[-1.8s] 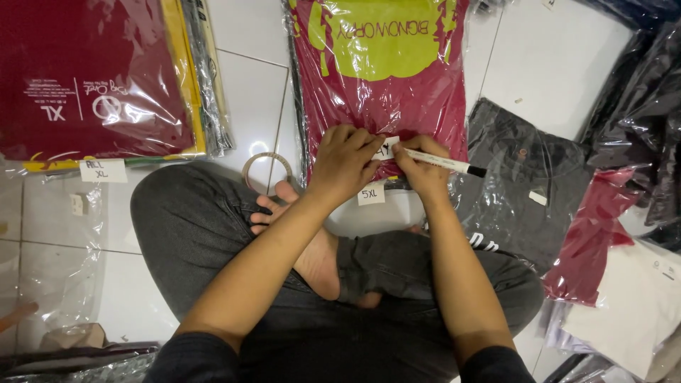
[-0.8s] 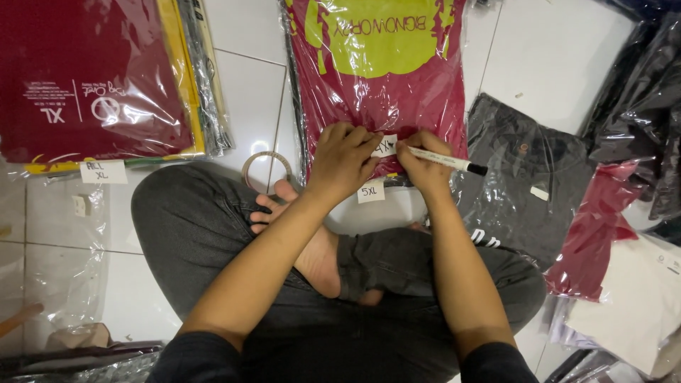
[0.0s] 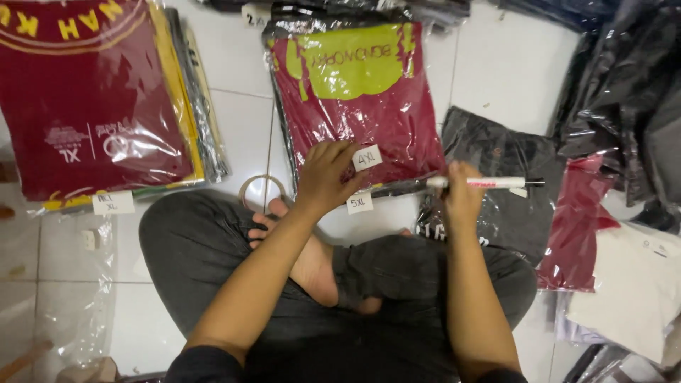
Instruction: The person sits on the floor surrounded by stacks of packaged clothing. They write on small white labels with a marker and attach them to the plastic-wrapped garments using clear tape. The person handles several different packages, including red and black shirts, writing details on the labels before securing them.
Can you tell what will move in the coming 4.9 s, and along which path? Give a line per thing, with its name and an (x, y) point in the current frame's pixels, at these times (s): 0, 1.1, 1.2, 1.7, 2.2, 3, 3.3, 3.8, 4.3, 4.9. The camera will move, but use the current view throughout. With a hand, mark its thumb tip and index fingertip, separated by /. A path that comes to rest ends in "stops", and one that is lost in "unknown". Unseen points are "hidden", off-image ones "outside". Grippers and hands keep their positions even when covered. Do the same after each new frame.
white marker with black cap: (481, 182) (444, 231) (440, 227) (429, 231) (419, 219) hidden hidden hidden hidden hidden
white 4XL paper label: (367, 159) (469, 255) stops
roll of tape: (262, 194) (262, 194) (262, 194) (262, 194) (262, 194) (251, 166) (276, 177) (354, 251) (400, 331) (404, 328)
left hand: (365, 175)/(359, 145) (377, 217)/(380, 205) (378, 218)/(380, 207) (377, 223)/(377, 211) (380, 248)/(382, 239) (261, 169)/(254, 167) (249, 176)/(243, 145) (362, 284)/(371, 265) (382, 322)/(407, 294) (382, 309)/(391, 257)
right hand: (454, 165)/(454, 184) (438, 216)/(421, 215) (430, 215)/(417, 218) (411, 221)/(404, 221) (395, 219)/(397, 227) (516, 293)/(530, 303) (513, 294)/(536, 310) (424, 346)/(437, 296) (414, 345)/(406, 328) (437, 373)/(422, 340)

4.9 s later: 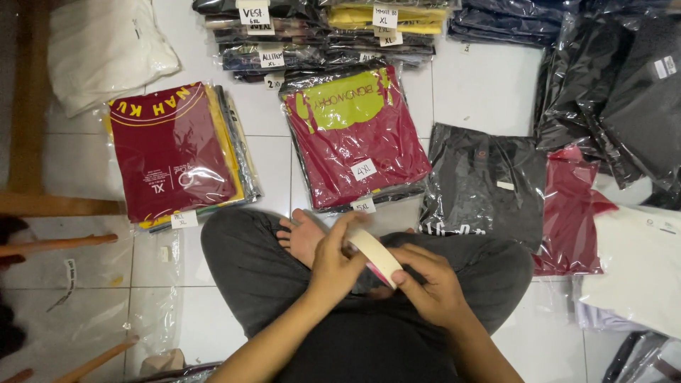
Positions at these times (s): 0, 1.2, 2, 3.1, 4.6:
roll of tape: (373, 257) (374, 252) (373, 255) (358, 247) (367, 259)
left hand: (364, 255)/(363, 213) (395, 285)/(395, 266) (400, 283)/(399, 262) (371, 271)/(369, 241) (372, 275)/(375, 277)
right hand: (391, 276)/(381, 257) (395, 268)/(399, 261) (399, 269)/(406, 264) (384, 272)/(386, 276) (381, 270)/(381, 265)

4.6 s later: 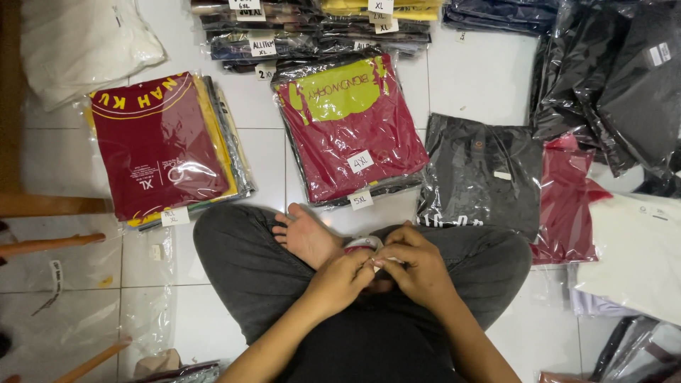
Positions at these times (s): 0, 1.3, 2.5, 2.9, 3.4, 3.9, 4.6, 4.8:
roll of tape: (363, 253) (327, 247) (236, 147) stops
short strip of tape: hidden (353, 241) (371, 185) (366, 156) (354, 143) (354, 142) (363, 147) (364, 150)
left hand: (369, 269)/(372, 271) (335, 238)/(350, 238) (366, 188)/(360, 175) (357, 166)/(357, 158) (348, 154)/(346, 138) (347, 152)/(345, 139) (351, 155)/(355, 150) (353, 151)/(359, 146)
right hand: (378, 264)/(378, 259) (355, 242)/(354, 238) (380, 190)/(384, 186) (370, 156)/(372, 151) (364, 142)/(363, 135) (362, 141)/(364, 127) (376, 142)/(379, 122) (380, 148)/(380, 126)

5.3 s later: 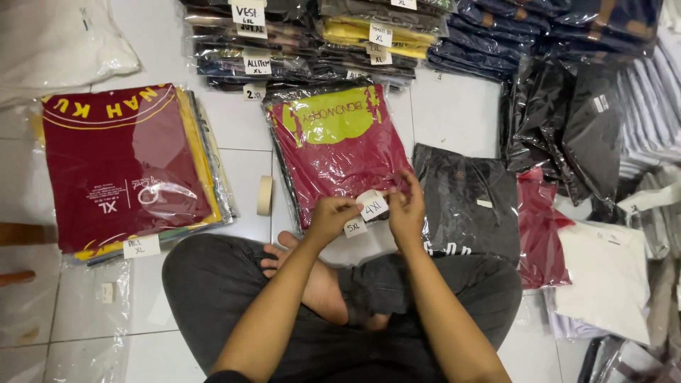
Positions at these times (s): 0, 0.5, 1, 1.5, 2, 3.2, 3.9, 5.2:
white 4XL paper label: (373, 207) (372, 209) (376, 199) (365, 213) (363, 214) (367, 211) (367, 199) (364, 220)
bagged black shirt labeled 5XL: (435, 225) (435, 225) (435, 225) (435, 225) (435, 225) (435, 225) (435, 225) (377, 234)
left hand: (363, 210)/(362, 207) (362, 214)/(360, 208) (347, 194)/(350, 188) (356, 215)/(357, 213) (352, 217)/(353, 216) (354, 219)/(353, 202) (296, 185)/(284, 171) (323, 192)/(304, 199)
right hand: (395, 191)/(404, 171) (378, 194)/(388, 182) (381, 192)/(422, 165) (367, 209)/(402, 188) (371, 216)/(374, 195) (396, 205)/(422, 192) (419, 167)/(427, 160) (414, 184)/(410, 186)

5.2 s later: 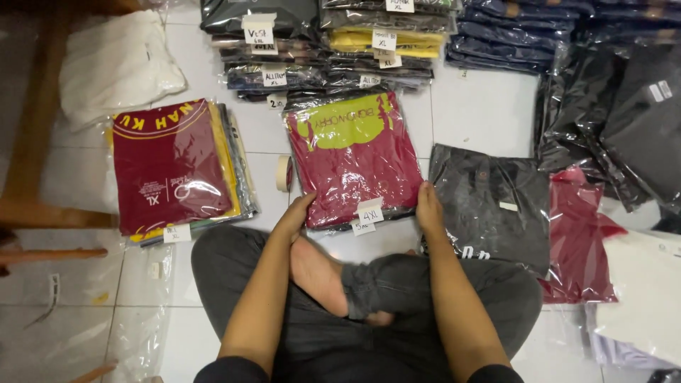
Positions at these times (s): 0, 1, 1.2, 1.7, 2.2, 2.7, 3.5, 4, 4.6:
right hand: (425, 181)/(426, 185) (414, 179)/(411, 188) (410, 194)/(415, 199) (409, 195)/(413, 196) (417, 195)/(429, 194) (505, 209)/(515, 203) (510, 205)/(516, 202) (515, 206)/(519, 201) (519, 209)/(516, 201)

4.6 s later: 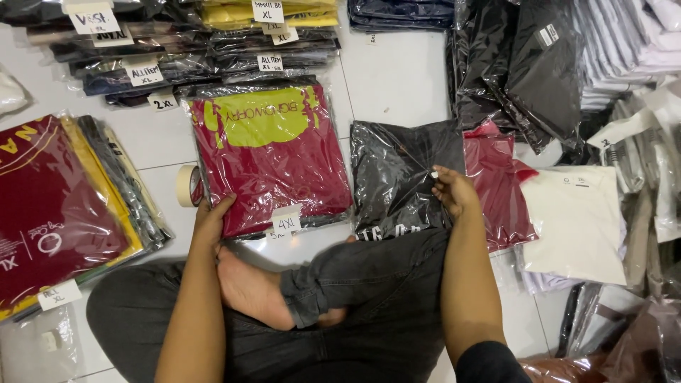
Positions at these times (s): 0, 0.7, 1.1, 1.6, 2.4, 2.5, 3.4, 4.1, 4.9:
white 4XL paper label: (286, 223) (286, 223) (286, 223) (286, 223) (286, 223) (286, 223) (286, 223) (286, 223) (260, 178)
short strip of tape: (286, 212) (286, 212) (286, 212) (286, 212) (286, 212) (286, 212) (286, 212) (286, 212) (262, 173)
bagged red shirt with lime print: (270, 159) (270, 159) (270, 159) (270, 159) (270, 159) (270, 159) (270, 159) (270, 159) (246, 141)
bagged dark gray shirt with white lettering: (406, 179) (406, 179) (406, 179) (406, 179) (406, 179) (406, 179) (402, 179) (389, 184) (380, 206)
small white sticker: (435, 174) (429, 167) (429, 172) (431, 165) (432, 156) (428, 158) hidden hidden hidden
left hand: (238, 193)/(225, 194) (237, 193)/(225, 194) (237, 194)/(224, 194) (237, 194)/(225, 195) (234, 194)/(221, 194) (233, 193)/(220, 194) (232, 191)/(218, 192) (231, 192)/(215, 191) (223, 178)/(227, 171)
right hand: (440, 174)/(437, 166) (433, 175)/(455, 143) (422, 174)/(432, 167) (431, 169)/(434, 162) (430, 154)/(434, 158) (440, 153)/(435, 153) (444, 177)/(468, 181) (438, 181)/(451, 187) (473, 184)/(484, 169)

